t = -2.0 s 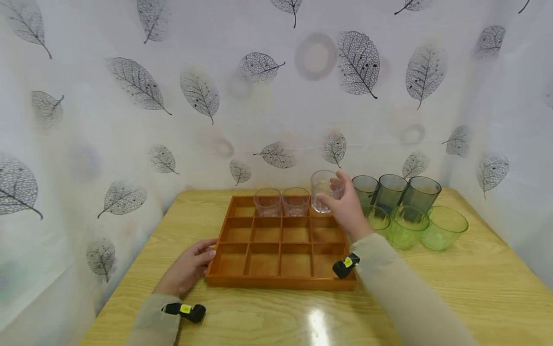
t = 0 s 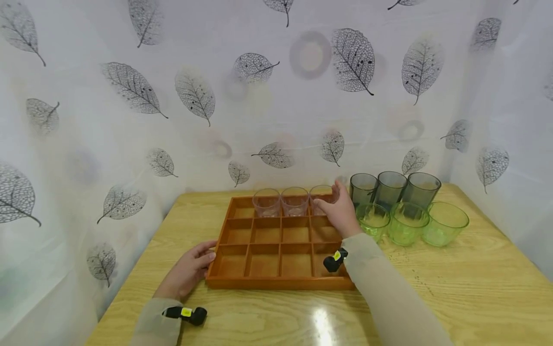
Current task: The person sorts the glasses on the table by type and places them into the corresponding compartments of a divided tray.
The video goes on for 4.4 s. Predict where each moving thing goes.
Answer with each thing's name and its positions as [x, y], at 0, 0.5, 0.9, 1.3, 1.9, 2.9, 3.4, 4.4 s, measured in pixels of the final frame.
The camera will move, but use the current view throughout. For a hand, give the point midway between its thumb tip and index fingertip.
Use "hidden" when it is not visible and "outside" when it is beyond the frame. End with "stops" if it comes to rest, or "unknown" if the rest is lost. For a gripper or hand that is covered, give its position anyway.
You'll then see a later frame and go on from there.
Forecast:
right hand: [327, 189] [327, 188] [326, 186] [326, 184] [327, 181] [341, 176] [361, 177] [435, 190]

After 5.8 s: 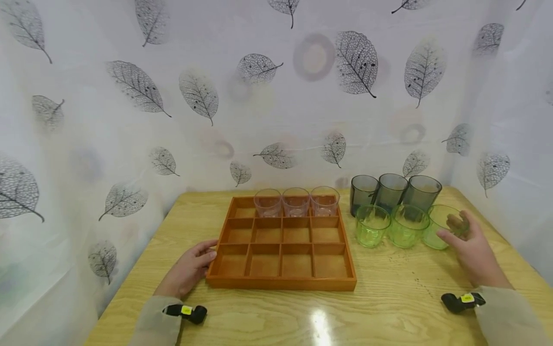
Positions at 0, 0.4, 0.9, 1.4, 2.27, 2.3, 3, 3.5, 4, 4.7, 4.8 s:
green glass: [443, 228] [444, 227] [444, 228] [445, 227] [452, 220] [452, 220] [458, 208] [441, 199] [414, 193] [369, 188] [363, 186]
right hand: [454, 220] [449, 222] [447, 222] [448, 222] [454, 215] [455, 214] [459, 202] [447, 193] [418, 186] [370, 180] [363, 178]

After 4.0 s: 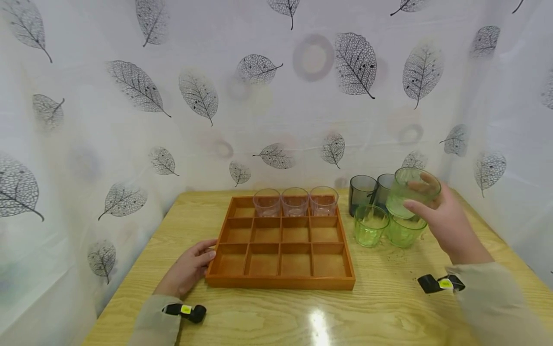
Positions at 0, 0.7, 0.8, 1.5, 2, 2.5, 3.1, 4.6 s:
green glass: [412, 193] [368, 187] [361, 185] [311, 188] [282, 201] [271, 212] [268, 219] [265, 225]
right hand: [416, 186] [369, 180] [362, 178] [309, 180] [280, 194] [270, 206] [270, 214] [269, 217]

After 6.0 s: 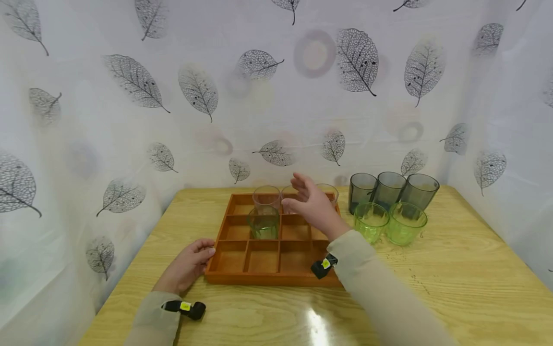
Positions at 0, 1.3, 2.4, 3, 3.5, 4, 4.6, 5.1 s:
green glass: [405, 224] [405, 224] [405, 224] [406, 224] [407, 225] [409, 224] [413, 214] [416, 198]
right hand: [288, 185] [395, 182] [421, 213] [412, 218] [411, 217] [412, 216] [415, 207] [418, 192]

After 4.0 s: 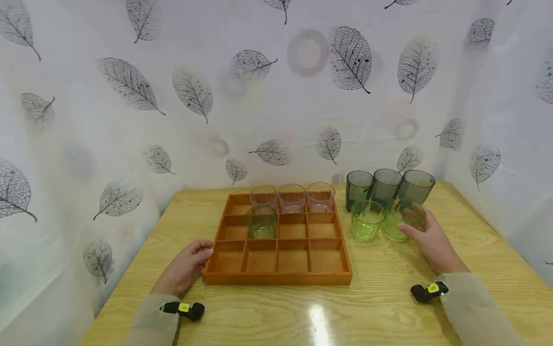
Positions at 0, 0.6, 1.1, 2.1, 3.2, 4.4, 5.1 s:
green glass: [404, 220] [407, 210] [409, 194] [377, 185] [309, 200] [296, 219] [293, 221]
right hand: [408, 213] [411, 204] [413, 188] [382, 175] [311, 191] [297, 215] [297, 215]

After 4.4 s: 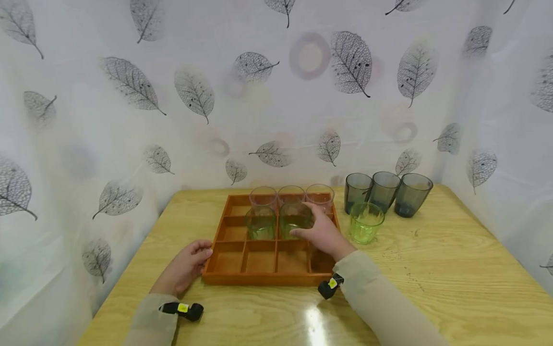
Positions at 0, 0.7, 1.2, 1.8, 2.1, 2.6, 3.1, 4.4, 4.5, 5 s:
right hand: [297, 216] [296, 216] [299, 209] [313, 197] [327, 192] [358, 192] [375, 202] [368, 217] stops

